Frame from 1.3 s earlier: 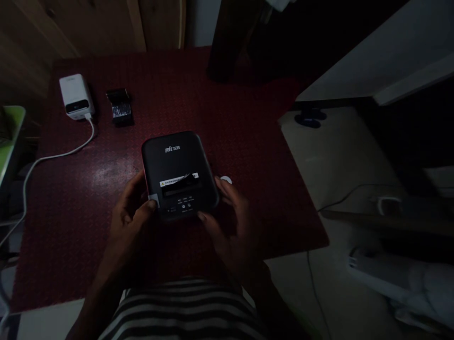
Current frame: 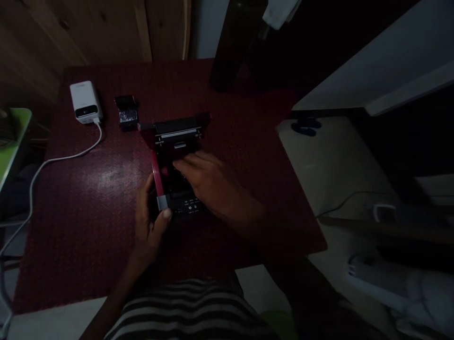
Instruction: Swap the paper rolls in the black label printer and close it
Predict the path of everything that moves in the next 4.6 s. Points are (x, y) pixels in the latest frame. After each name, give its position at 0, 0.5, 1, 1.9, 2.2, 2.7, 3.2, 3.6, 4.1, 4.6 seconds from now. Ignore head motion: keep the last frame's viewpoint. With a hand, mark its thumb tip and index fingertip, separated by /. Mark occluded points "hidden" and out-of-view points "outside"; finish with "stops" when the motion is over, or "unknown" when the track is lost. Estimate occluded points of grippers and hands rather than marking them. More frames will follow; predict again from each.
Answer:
black-wrapped paper roll with white ends: (182, 175) (181, 172) (179, 168) (233, 144) (223, 150) stops
black-wrapped paper roll with white ends: (230, 184) (230, 184) (230, 184) (230, 184) (230, 184) (230, 186) (251, 211) (176, 171) stops
right hand: (184, 170)/(171, 173) (176, 162)/(166, 168) (179, 171)/(166, 168) (232, 149)/(242, 139) (217, 161)/(223, 149) (225, 195)/(224, 182) (238, 212)/(222, 196) (185, 171)/(180, 176) (183, 170)/(177, 174) (185, 184)/(175, 191)

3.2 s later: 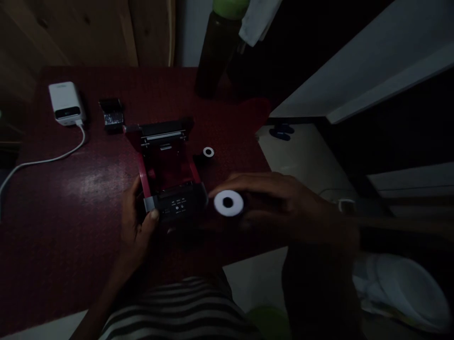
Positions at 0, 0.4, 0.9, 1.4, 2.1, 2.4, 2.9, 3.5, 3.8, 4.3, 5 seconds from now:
black label printer with hinged lid: (170, 174) (170, 175) (172, 175) (170, 175) (171, 176) (171, 182) (171, 182) (172, 184) (171, 183) (172, 178) (169, 177)
black-wrapped paper roll with white ends: (228, 203) (164, 172) (167, 174) (164, 174) hidden hidden hidden hidden hidden (169, 182) (164, 176)
left hand: (154, 207)/(142, 175) (156, 209)/(141, 176) (158, 208)/(142, 175) (157, 208)/(142, 175) (140, 154)/(140, 157) (152, 183)/(139, 160) (151, 184)/(141, 162) (149, 202)/(142, 176) stops
right hand: (221, 208)/(206, 194) (172, 173)/(167, 177) (170, 171)/(164, 176) (173, 184)/(163, 192) (184, 193)/(173, 199) (186, 194)/(177, 197) (187, 196)/(179, 188) (196, 205)/(197, 186) (195, 202)/(196, 186) (199, 196)/(198, 179) (167, 180)/(157, 179)

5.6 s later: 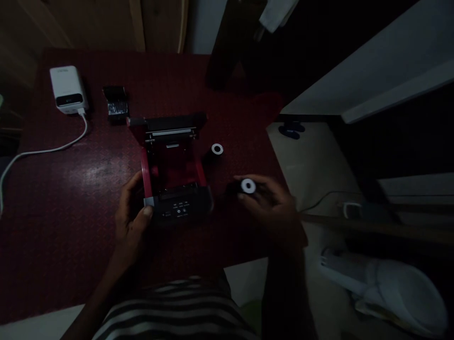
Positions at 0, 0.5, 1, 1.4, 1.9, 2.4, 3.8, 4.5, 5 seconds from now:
black-wrapped paper roll with white ends: (216, 151) (216, 151) (229, 149) (181, 171) (175, 172) (169, 172) hidden hidden (172, 178)
black-wrapped paper roll with white ends: (245, 187) (221, 188) stops
left hand: (150, 203)/(143, 171) (149, 203)/(142, 172) (151, 202)/(144, 173) (149, 203)/(144, 173) (151, 203)/(144, 172) (151, 203)/(143, 172) (153, 183)/(145, 161) (153, 197)/(147, 170) (151, 199)/(145, 171)
right hand: (236, 193)/(239, 179) (229, 201)/(230, 172) (222, 159)/(222, 146) (190, 177)/(172, 175) (170, 169)/(166, 176) (179, 181)/(154, 187) (186, 201)/(172, 192) (217, 201)/(209, 190) (186, 173)/(170, 172)

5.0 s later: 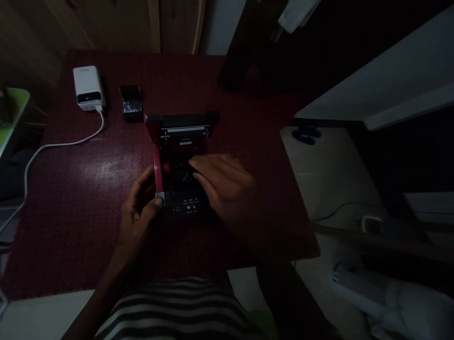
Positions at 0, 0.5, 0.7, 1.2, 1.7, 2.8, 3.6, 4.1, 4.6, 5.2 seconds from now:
black-wrapped paper roll with white ends: (183, 175) (179, 168) (178, 166) (177, 170) (246, 136) (225, 144) stops
black-wrapped paper roll with white ends: (231, 187) (231, 187) (231, 187) (231, 187) (231, 187) (263, 185) (187, 170) (183, 172) stops
right hand: (197, 171)/(182, 169) (179, 163)/(169, 164) (180, 165)/(168, 162) (181, 170)/(170, 168) (238, 139)/(248, 132) (242, 192)/(240, 175) (183, 165)/(178, 172) (187, 180)/(171, 184) (195, 179)/(189, 187) (199, 190)/(189, 203)

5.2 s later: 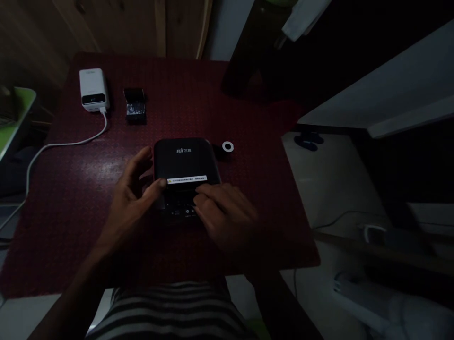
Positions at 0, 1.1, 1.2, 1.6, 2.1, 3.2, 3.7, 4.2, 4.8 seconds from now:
black-wrapped paper roll with white ends: (226, 148) (226, 148) (226, 148) (226, 148) (226, 148) (226, 148) (226, 148) (226, 148) (275, 160)
black-wrapped paper roll with white ends: (184, 177) (184, 177) (184, 177) (184, 177) (184, 177) (249, 171) (232, 191) stops
left hand: (168, 175)/(155, 148) (161, 197)/(157, 171) (163, 196)/(158, 171) (165, 194)/(159, 170) (162, 195)/(158, 169) stops
right hand: (199, 194)/(188, 207) (219, 198)/(217, 185) (219, 199)/(216, 183) (219, 197)/(212, 184) (217, 189)/(212, 177) (237, 181)/(239, 165) (225, 200)/(225, 184) (240, 169)/(243, 155) (252, 171)/(251, 152)

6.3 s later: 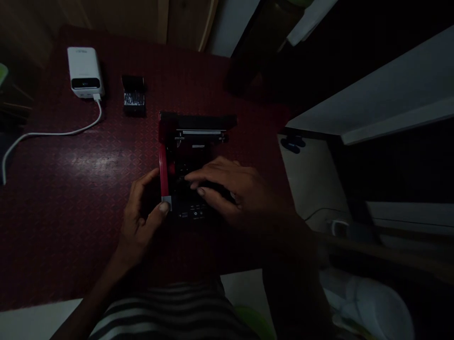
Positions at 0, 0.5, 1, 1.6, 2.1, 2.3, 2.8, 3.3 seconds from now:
left hand: (167, 198)/(162, 169) (164, 106)/(168, 111) (178, 185)/(163, 154) (177, 187)/(164, 155) (171, 195)/(166, 162) (172, 195)/(165, 161) stops
right hand: (200, 187)/(180, 186) (210, 194)/(201, 197) (209, 204)/(199, 201) (209, 204)/(199, 193) (236, 204)/(231, 191) (236, 200)/(230, 188) (227, 182)/(207, 175) (184, 161)/(171, 170)

